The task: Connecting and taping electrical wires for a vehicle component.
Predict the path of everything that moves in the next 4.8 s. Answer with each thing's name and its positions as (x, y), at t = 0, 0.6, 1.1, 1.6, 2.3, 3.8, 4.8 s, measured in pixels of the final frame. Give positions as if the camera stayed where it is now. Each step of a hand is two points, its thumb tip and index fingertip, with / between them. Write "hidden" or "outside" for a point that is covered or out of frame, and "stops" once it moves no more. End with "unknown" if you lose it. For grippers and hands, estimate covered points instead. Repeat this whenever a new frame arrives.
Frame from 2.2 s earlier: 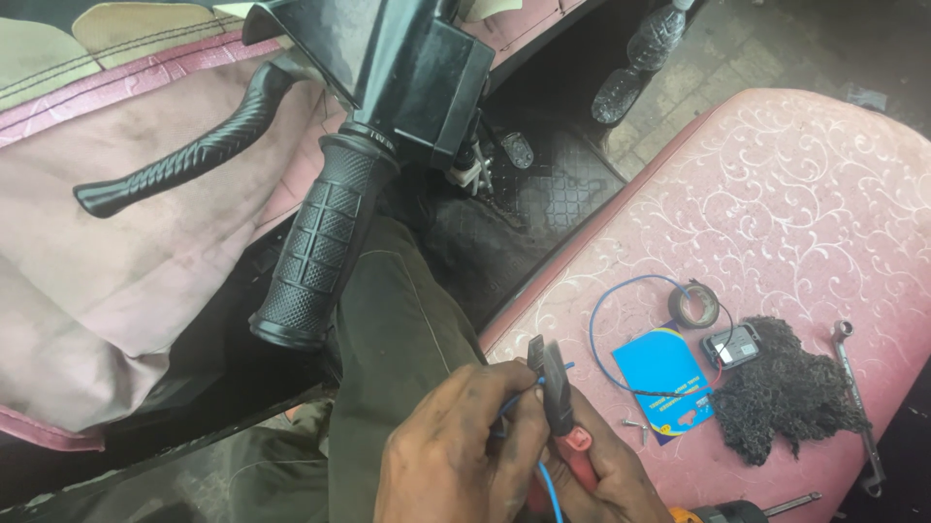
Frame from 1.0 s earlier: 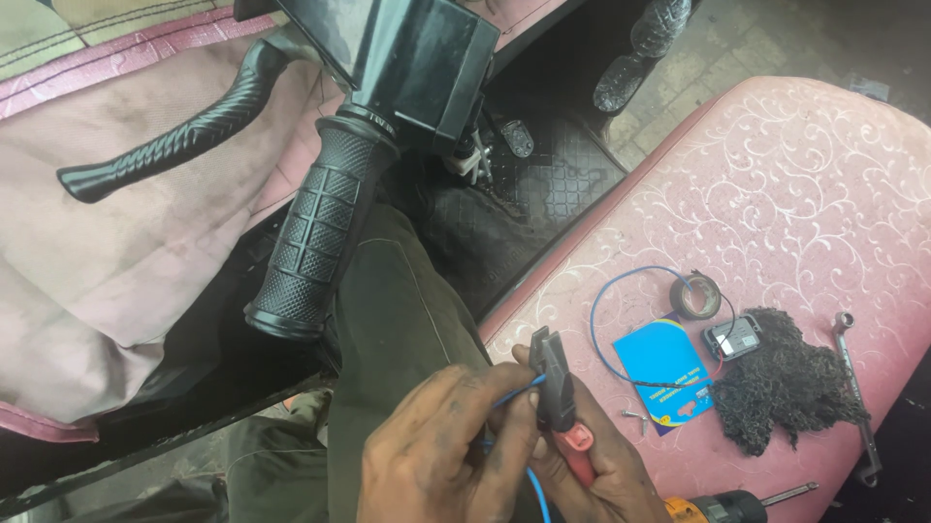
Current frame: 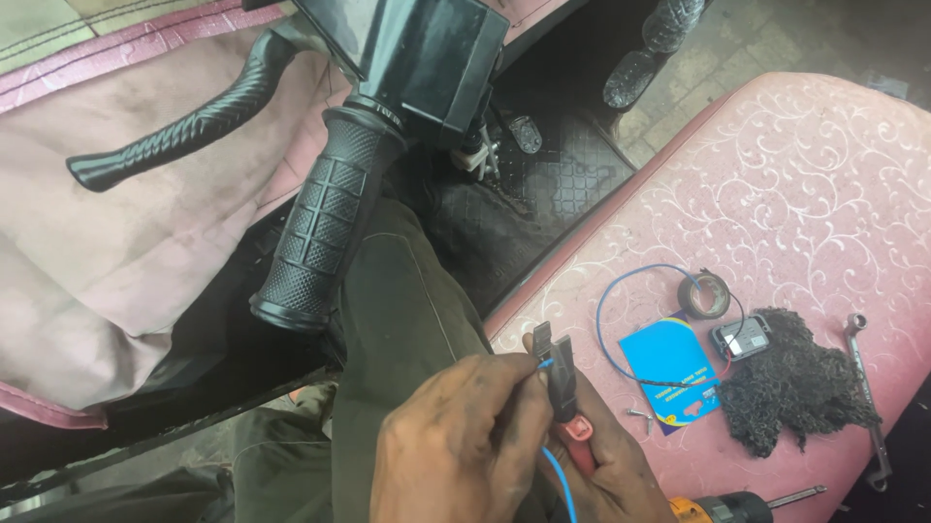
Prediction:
red-handled pliers: (567, 410) (571, 412) (568, 407) (568, 404) (574, 413) (610, 426) (624, 424)
long blue wire: (560, 474) (552, 474) (556, 470) (559, 470) (540, 475) (557, 464) (621, 318)
left hand: (540, 388)/(527, 368) (539, 386)/(531, 380) (542, 388)/(528, 372) (543, 385)/(527, 370) (539, 390)/(532, 388) (520, 383)/(527, 415) (627, 352)/(650, 346)
right hand: (540, 441)/(544, 358) (534, 424)/(539, 357) (548, 433)/(538, 358) (546, 430)/(540, 362) (537, 422)/(538, 371) (606, 435)/(615, 392) (727, 331)/(733, 310)

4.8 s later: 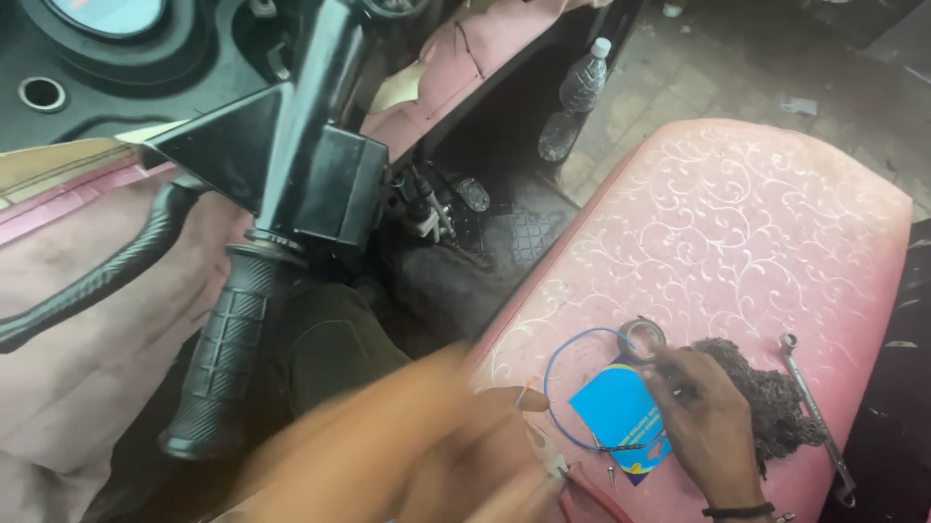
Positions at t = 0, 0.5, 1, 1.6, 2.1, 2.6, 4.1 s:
long blue wire: (521, 398) (543, 522) outside outside outside outside outside
small black charger module with yellow label: (672, 381) (630, 473) hidden hidden outside outside outside
left hand: (527, 435)/(553, 422) (590, 420)/(637, 379) outside outside outside outside outside
right hand: (652, 372)/(656, 349) (652, 460)/(650, 449) outside outside outside outside outside

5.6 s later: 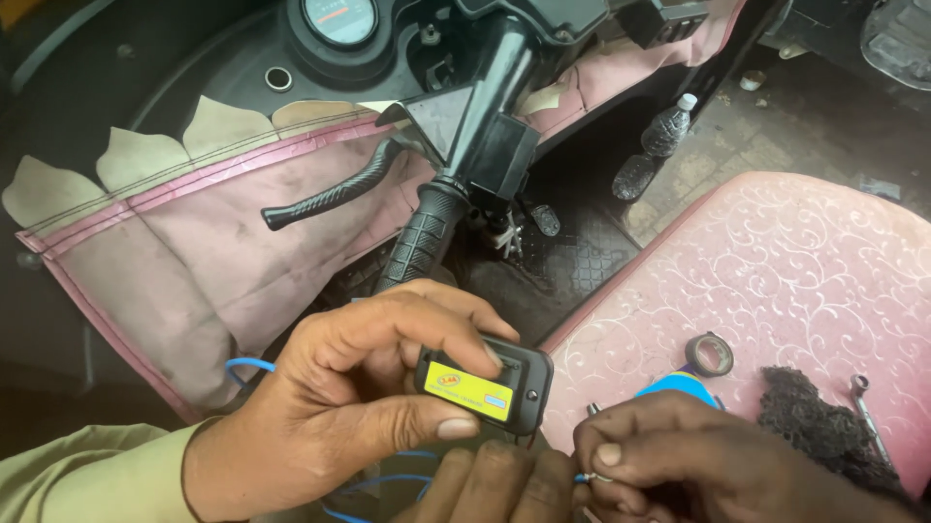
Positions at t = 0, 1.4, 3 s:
long blue wire: (364, 479) (236, 378) (270, 419)
left hand: (458, 423)/(487, 377) (448, 439)/(422, 382) (467, 497)/(485, 398)
right hand: (618, 487)/(625, 474) (621, 496)/(618, 472) (630, 519)/(595, 492)

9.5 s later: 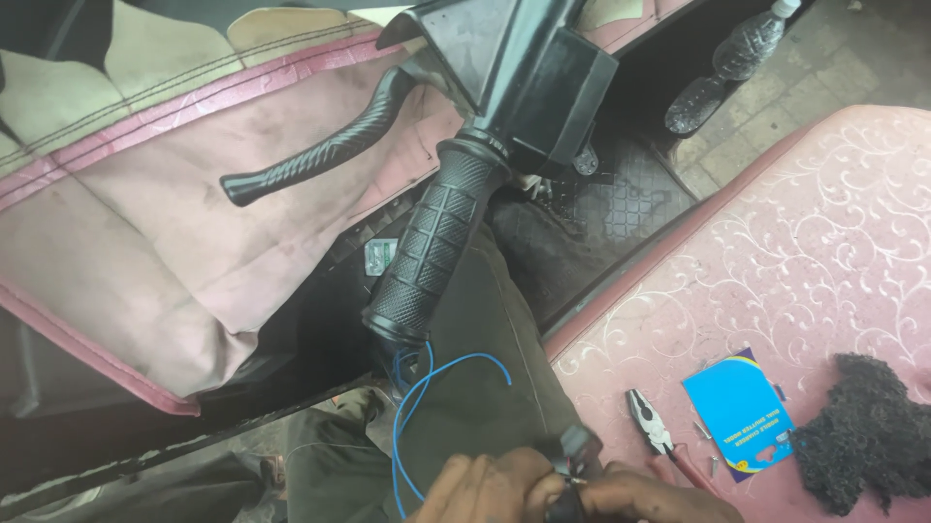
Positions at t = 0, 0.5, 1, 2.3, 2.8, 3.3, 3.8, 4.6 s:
long blue wire: (397, 429) (395, 427) (389, 431) (399, 411) (405, 403) (394, 407) (395, 407) (441, 382)
small black charger module with yellow label: (579, 445) (569, 436) (567, 432) (565, 430) (565, 434) (565, 437) (567, 427) (573, 430)
roll of black electrical tape: (564, 507) (563, 506) (577, 498) (531, 491) (544, 411) (519, 501) (532, 497) (511, 468)
left hand: (556, 463)/(523, 465) (544, 459)/(533, 456) (515, 433)/(507, 434) (505, 429)/(493, 441) (537, 445)/(515, 447) (509, 442)/(498, 442) (517, 461)/(512, 449) (510, 434)/(500, 428)
right hand: (622, 519)/(585, 487) (601, 496)/(590, 483) (659, 512)/(643, 463) (633, 517)/(599, 463) (570, 489)/(564, 409) (566, 486)/(560, 454) outside/(590, 473) (521, 487)/(540, 452)

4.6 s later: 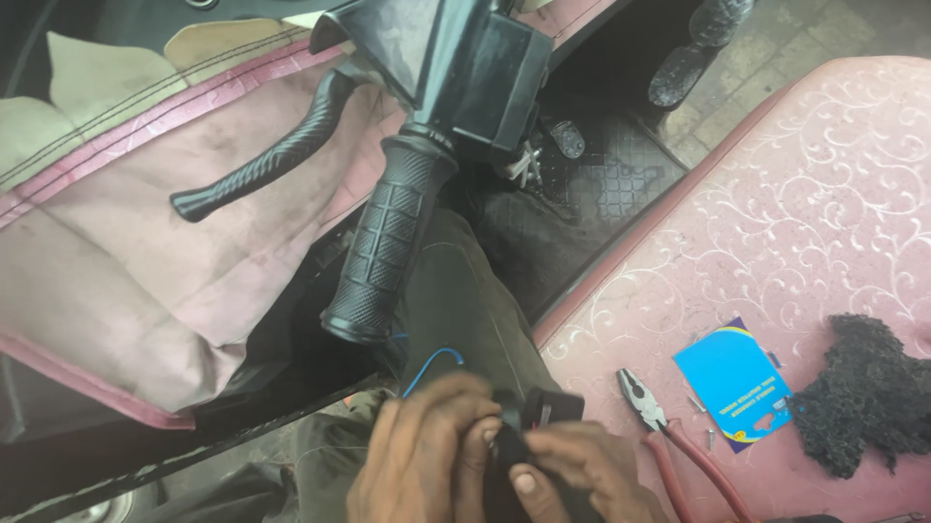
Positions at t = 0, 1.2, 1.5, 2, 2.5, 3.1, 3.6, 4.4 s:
long blue wire: (422, 370) (419, 372) (417, 373) (404, 387) (391, 401) (407, 411) (400, 410) (393, 404)
small black charger module with yellow label: (554, 410) (559, 397) (557, 405) (547, 388) (545, 390) (554, 377) (557, 377) (555, 361)
roll of black electrical tape: (509, 453) (504, 444) (512, 454) (517, 463) (545, 488) (540, 501) (541, 508) (746, 318)
left hand: (493, 417)/(481, 411) (477, 409)/(468, 403) (498, 442)/(492, 422) (493, 437)/(486, 433) (503, 469)/(503, 451) (507, 472)/(504, 453) (508, 458)/(515, 440) (506, 393)/(525, 398)
right hand: (520, 471)/(538, 436) (514, 470)/(516, 433) (535, 462)/(526, 437) (509, 500)/(521, 473) (526, 519)/(539, 503) outside/(535, 428) outside/(524, 460) (705, 317)/(758, 282)

